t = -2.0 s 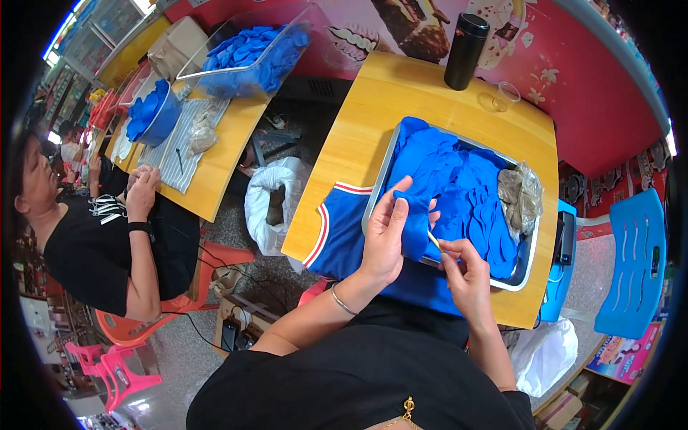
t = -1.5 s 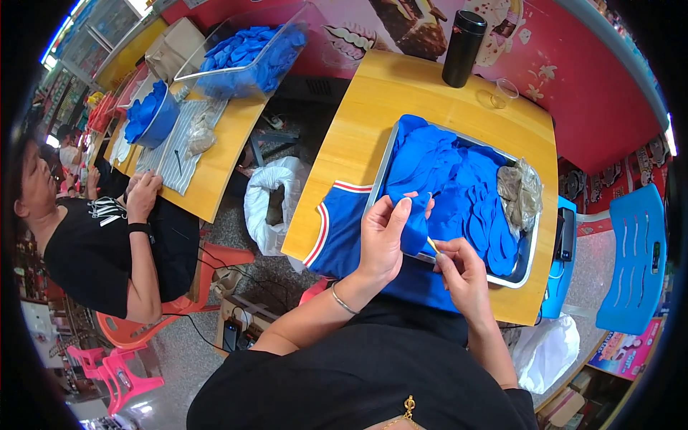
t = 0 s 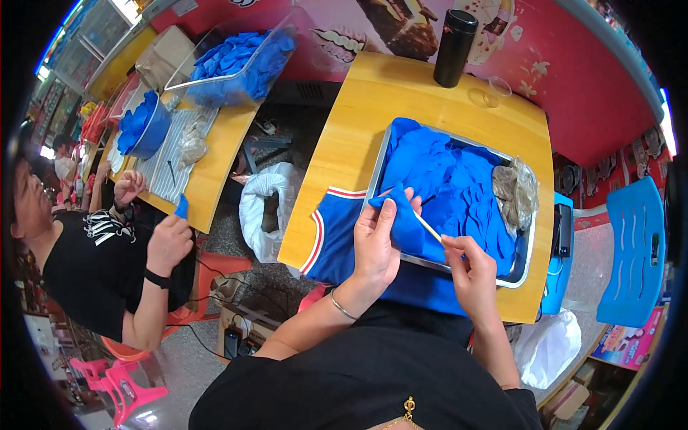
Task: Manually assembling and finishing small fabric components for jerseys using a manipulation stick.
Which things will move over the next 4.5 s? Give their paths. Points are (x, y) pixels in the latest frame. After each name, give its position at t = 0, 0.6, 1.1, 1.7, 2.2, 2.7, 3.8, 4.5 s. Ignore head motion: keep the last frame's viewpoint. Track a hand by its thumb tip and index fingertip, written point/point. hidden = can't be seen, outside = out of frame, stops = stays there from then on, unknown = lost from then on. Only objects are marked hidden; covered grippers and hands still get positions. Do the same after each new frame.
small blue fabric piece: (404, 223) (403, 220) (413, 224) (411, 219) (415, 221) (417, 214) (422, 216) (421, 202)
thin wooden stick: (436, 235) (436, 239) (436, 244) (447, 229) (444, 234) (444, 230) (454, 227) (488, 216)
left hand: (391, 197)/(401, 188) (391, 196)/(401, 187) (399, 197)/(406, 190) (402, 197)/(401, 185) (407, 192)/(413, 187) (406, 192)/(409, 188) (412, 189)/(417, 182) (407, 183)/(409, 175)
right hand: (454, 249)/(451, 237) (453, 254)/(449, 244) (444, 252)/(441, 242) (466, 241)/(459, 230) (458, 245)/(456, 234) (459, 245)/(458, 230) (467, 240)/(466, 228) (500, 231)/(499, 218)

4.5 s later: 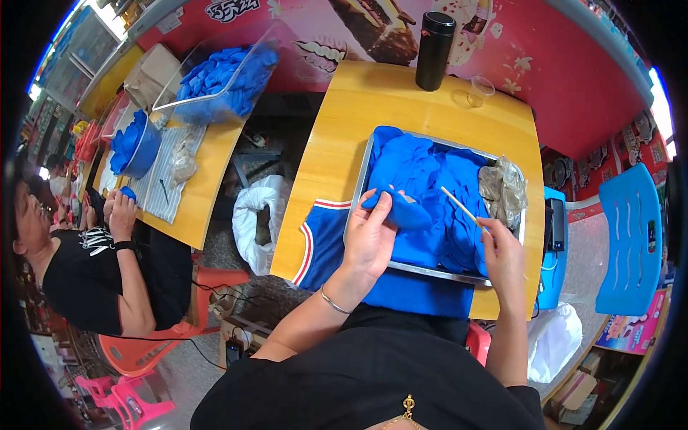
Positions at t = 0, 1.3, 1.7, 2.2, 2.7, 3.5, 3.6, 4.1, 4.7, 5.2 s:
small blue fabric piece: (403, 211) (423, 225) (445, 217) (443, 230) (431, 227) (397, 229) (396, 228) (403, 225) (401, 220) (396, 216)
thin wooden stick: (473, 218) (453, 237) (453, 237) (453, 237) (453, 237) (458, 231) (454, 237) (448, 239) (434, 240) (425, 232)
left hand: (387, 193)/(390, 184) (372, 196)/(433, 192) (417, 213)/(437, 199) (424, 220)/(427, 215) (415, 217)/(426, 206) (378, 202)/(402, 196) (377, 200)/(400, 195) (383, 198)/(404, 192) (385, 192)/(397, 183) (381, 195)/(381, 189)
right hand: (487, 232)/(485, 219) (458, 245)/(462, 233) (451, 209)/(461, 199) (449, 226)/(460, 217) (459, 223)/(458, 211) (487, 244)/(484, 238) (487, 251)/(484, 244) (473, 252)/(467, 241) (456, 257)/(451, 244) (458, 252)/(450, 238)

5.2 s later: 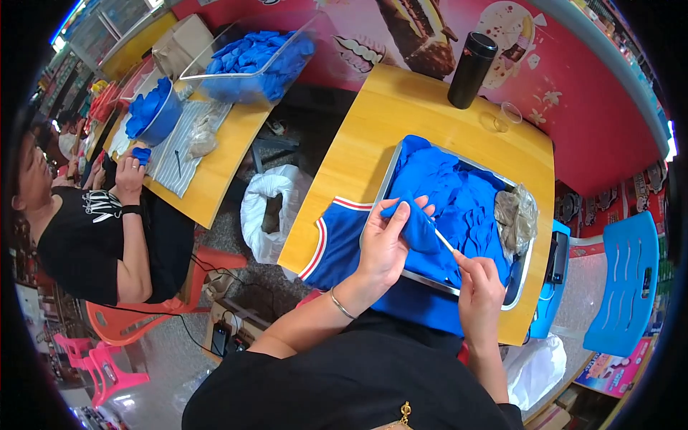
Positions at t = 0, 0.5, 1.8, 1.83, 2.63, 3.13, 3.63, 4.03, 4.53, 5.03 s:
small blue fabric piece: (417, 226) (415, 229) (428, 221) (430, 221) (437, 207) (438, 219) (426, 230) (439, 234) (450, 238) (501, 275)
thin wooden stick: (447, 245) (444, 253) (454, 242) (456, 242) (465, 226) (463, 239) (460, 249) (479, 225) (490, 218) (490, 218)
left hand: (407, 203)/(407, 197) (404, 205)/(408, 194) (420, 202)/(420, 187) (422, 202)/(423, 187) (432, 183)/(439, 178) (431, 194)/(437, 187) (417, 198)/(422, 197) (428, 205)/(435, 205) (436, 223)/(442, 220) (403, 208)/(457, 206)
right hand: (470, 269)/(465, 255) (465, 275)/(460, 262) (472, 264)/(468, 249) (473, 264)/(469, 249) (481, 246)/(476, 231) (479, 257)/(473, 241) (483, 266)/(476, 253) (493, 239)/(492, 223) (463, 233)/(464, 225) (488, 297)/(496, 280)

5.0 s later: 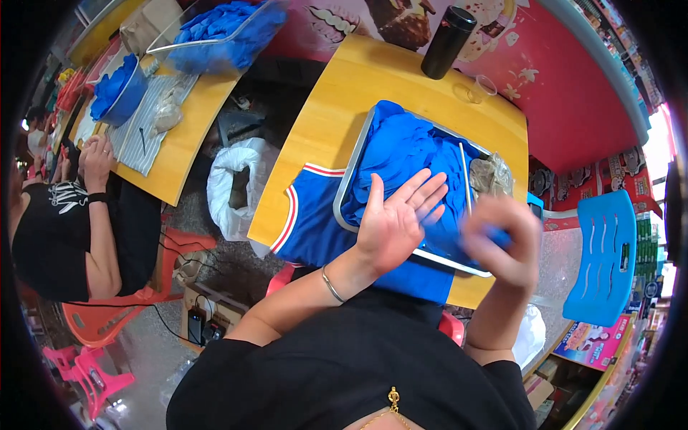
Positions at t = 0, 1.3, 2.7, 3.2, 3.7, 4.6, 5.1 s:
small blue fabric piece: (495, 234) (439, 224) (443, 198) (417, 203) (420, 200) (418, 202) (417, 205)
left hand: (385, 170)/(440, 169) (438, 212)/(448, 207) (426, 195)/(434, 180) (404, 170)/(423, 169) (410, 181)/(418, 170) (410, 185)/(417, 173) (414, 189)/(416, 177)
right hand: (483, 257)/(489, 241) (469, 220)/(469, 211) (452, 207)/(460, 186) (451, 217)/(457, 213) (443, 206)/(448, 196) (438, 205)/(447, 200) (432, 213)/(439, 213)

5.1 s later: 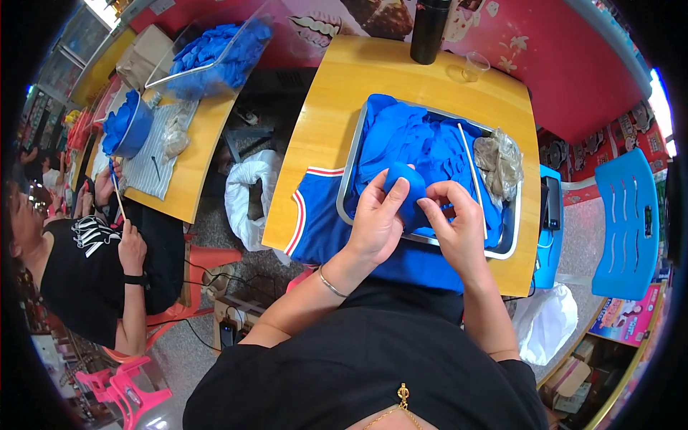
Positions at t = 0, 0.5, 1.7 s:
small blue fabric piece: (410, 193) (420, 204) (459, 209)
left hand: (402, 178)/(405, 166) (418, 188)/(421, 169) (420, 217)/(431, 196)
right hand: (426, 200)/(434, 198) (438, 199)/(447, 169) (481, 192)/(480, 191)

